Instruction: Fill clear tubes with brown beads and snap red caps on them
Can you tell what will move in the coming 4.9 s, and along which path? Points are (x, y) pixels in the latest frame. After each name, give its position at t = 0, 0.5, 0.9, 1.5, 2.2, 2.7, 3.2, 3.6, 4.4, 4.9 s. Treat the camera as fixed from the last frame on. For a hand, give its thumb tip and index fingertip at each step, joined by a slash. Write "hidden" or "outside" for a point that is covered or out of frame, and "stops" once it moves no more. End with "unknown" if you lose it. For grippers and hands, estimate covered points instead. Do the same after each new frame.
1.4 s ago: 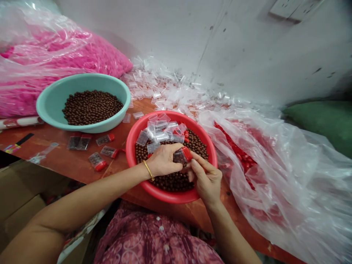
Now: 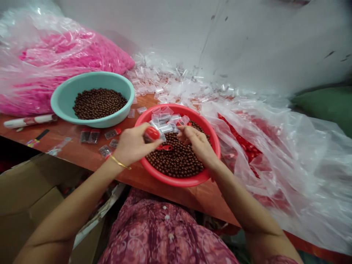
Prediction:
clear plastic tube: (149, 136) (127, 136) (114, 136) stops
red cap: (153, 133) (133, 132) (122, 134) stops
clear plastic tube: hidden (158, 137) (163, 132) (180, 143) (182, 140) (182, 140) (180, 140) (176, 138) (180, 147) (171, 152)
red cap: (166, 147) (170, 146) (196, 140) (205, 138) (206, 134) (195, 131) (190, 131) (181, 132) (186, 146) (176, 151)
red cap: hidden hidden (201, 133) (208, 132) (203, 147) (205, 139) (208, 131) (191, 145) hidden hidden
left hand: (160, 140)/(151, 138) (137, 135)/(135, 132) (161, 138)/(160, 140) (178, 149)/(180, 151) (188, 149)/(188, 140) (189, 149)/(187, 144) (191, 151)/(184, 146) (185, 149)/(182, 146) (181, 156)/(177, 153) (179, 155)/(177, 154)
right hand: (187, 127)/(174, 128) (170, 146)/(170, 149) (197, 133)/(193, 139) (208, 129)/(199, 136) (207, 131)/(197, 136) (196, 135)/(188, 133) (195, 127)/(192, 128) (187, 145)/(184, 131) (192, 132)/(179, 127) (183, 133)/(174, 120)

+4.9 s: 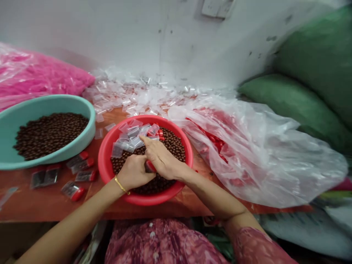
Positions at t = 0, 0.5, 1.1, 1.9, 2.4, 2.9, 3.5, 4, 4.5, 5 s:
clear plastic tube: (147, 167) hidden hidden (56, 190) stops
red cap: (151, 166) hidden hidden (68, 180) stops
clear plastic tube: hidden hidden (124, 146) (144, 172) (158, 149) (155, 153) stops
red cap: hidden hidden (161, 141) (166, 133) (168, 133) (167, 138) (165, 137) (162, 144) (158, 149) (161, 145)
right hand: (147, 150)/(139, 137) (186, 136)/(181, 135) (167, 143)/(165, 141) (170, 138)/(163, 133) (172, 138)/(164, 134) (169, 140)/(163, 138) (168, 140)/(162, 140) (165, 148)/(158, 142) (161, 152)/(152, 145) (163, 149)/(159, 143)

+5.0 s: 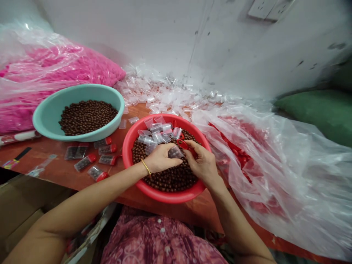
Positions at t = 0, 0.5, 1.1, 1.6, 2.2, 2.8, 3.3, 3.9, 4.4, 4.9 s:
clear plastic tube: (175, 153) (173, 149) (172, 154) (175, 165) (95, 147) hidden hidden hidden hidden hidden
red cap: (184, 145) (179, 144) (177, 152) (179, 163) (101, 143) hidden hidden hidden hidden hidden
clear plastic tube: hidden hidden hidden hidden (157, 152) (158, 150) (159, 154) (175, 157) (172, 153) (169, 159)
red cap: hidden hidden hidden hidden (180, 134) (181, 140) (187, 138) (195, 136) (191, 139) (186, 138)
left hand: (182, 160)/(180, 156) (189, 159)/(178, 152) (176, 161)/(173, 160) (176, 172)/(176, 168) (107, 147)/(103, 149) (163, 159)/(158, 147) (153, 176)/(151, 180) (174, 166)/(174, 162) (182, 159)/(177, 153) (169, 164)/(166, 167)
right hand: (185, 150)/(182, 142) (187, 152)/(180, 145) (185, 162)/(176, 158) (178, 142)/(166, 129) (180, 136)/(182, 136) (188, 142)/(184, 142) unknown

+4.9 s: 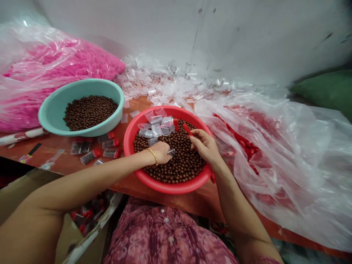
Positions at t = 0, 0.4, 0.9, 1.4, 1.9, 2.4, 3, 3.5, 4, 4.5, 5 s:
clear plastic tube: (171, 153) (178, 140) (179, 144) (181, 145) (178, 146) (175, 146) (174, 145) (180, 152) (179, 157) (124, 141) (168, 167)
red cap: (188, 130) (196, 128) (199, 138) (188, 136) (185, 140) (182, 143) (181, 143) (187, 150) (185, 157) (131, 135) (173, 166)
red cap: hidden hidden (209, 124) (205, 135) (200, 148) (192, 156) (189, 151) (194, 153) (168, 142) (145, 134) (177, 135)
left hand: (171, 157)/(167, 160) (183, 149)/(183, 142) (185, 156)/(183, 146) (186, 156)/(186, 146) (180, 153)/(183, 149) (181, 158)/(183, 150) (177, 158)/(172, 156) (179, 161)/(176, 158) (179, 161)/(178, 156) (133, 145)/(130, 144) (165, 170)/(165, 165)
right hand: (190, 137)/(188, 135) (196, 135)/(195, 132) (200, 131)/(201, 131) (192, 135)/(193, 134) (190, 149)/(186, 143) (184, 156)/(182, 142) (181, 151)/(176, 139) (198, 139)/(186, 136) (187, 135)/(170, 124) (176, 127)/(162, 135) (162, 147)/(149, 139)

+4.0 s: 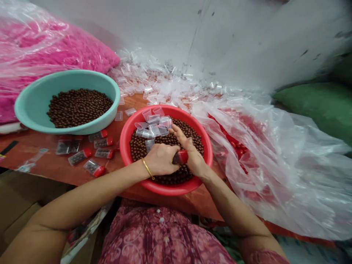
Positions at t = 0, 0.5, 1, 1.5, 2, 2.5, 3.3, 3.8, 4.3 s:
clear plastic tube: (177, 158) (121, 140) (165, 168) (159, 160) (119, 153) (77, 146) stops
red cap: (183, 157) (127, 134) (170, 166) (163, 156) (108, 141) (85, 140) stops
red cap: (169, 143) (145, 133) (179, 136) (182, 132) (184, 130) (191, 131) (192, 134) (198, 133) (210, 139)
clear plastic tube: (150, 145) (150, 145) (150, 145) (150, 145) (150, 145) (155, 153) (164, 150) (178, 146) (182, 145)
left hand: (178, 162)/(177, 156) (132, 145)/(129, 143) (164, 171)/(164, 166) (160, 164)/(157, 165) (117, 142)/(115, 137) (155, 149)/(154, 151) (164, 154)/(160, 153) (178, 152)/(176, 148) (192, 154)/(186, 145)
right hand: (190, 136)/(171, 124) (178, 127)/(162, 134) (165, 148)/(149, 139) (181, 131)/(157, 133) (182, 134)/(180, 132) (194, 137)/(193, 133) (197, 137)/(194, 134) (198, 135)/(199, 131) (208, 133)/(202, 130)

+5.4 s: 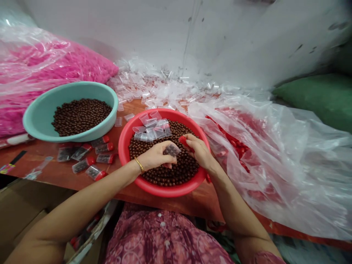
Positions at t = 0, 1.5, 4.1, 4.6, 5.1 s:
red cap: (183, 141) (175, 148) (91, 154) stops
clear plastic tube: (172, 150) (169, 152) (80, 161) stops
clear plastic tube: hidden hidden (145, 136) (150, 135) (154, 131)
handful of red caps: hidden hidden (232, 136) (244, 135) (187, 136)
left hand: (177, 161)/(178, 153) (175, 162)/(173, 160) (117, 147)/(118, 145) (146, 138)/(150, 133) (153, 133)/(159, 129)
right hand: (184, 141)/(180, 144) (176, 150)/(166, 142) (227, 139)/(227, 137) (230, 138)/(231, 136) (189, 136)/(185, 131)

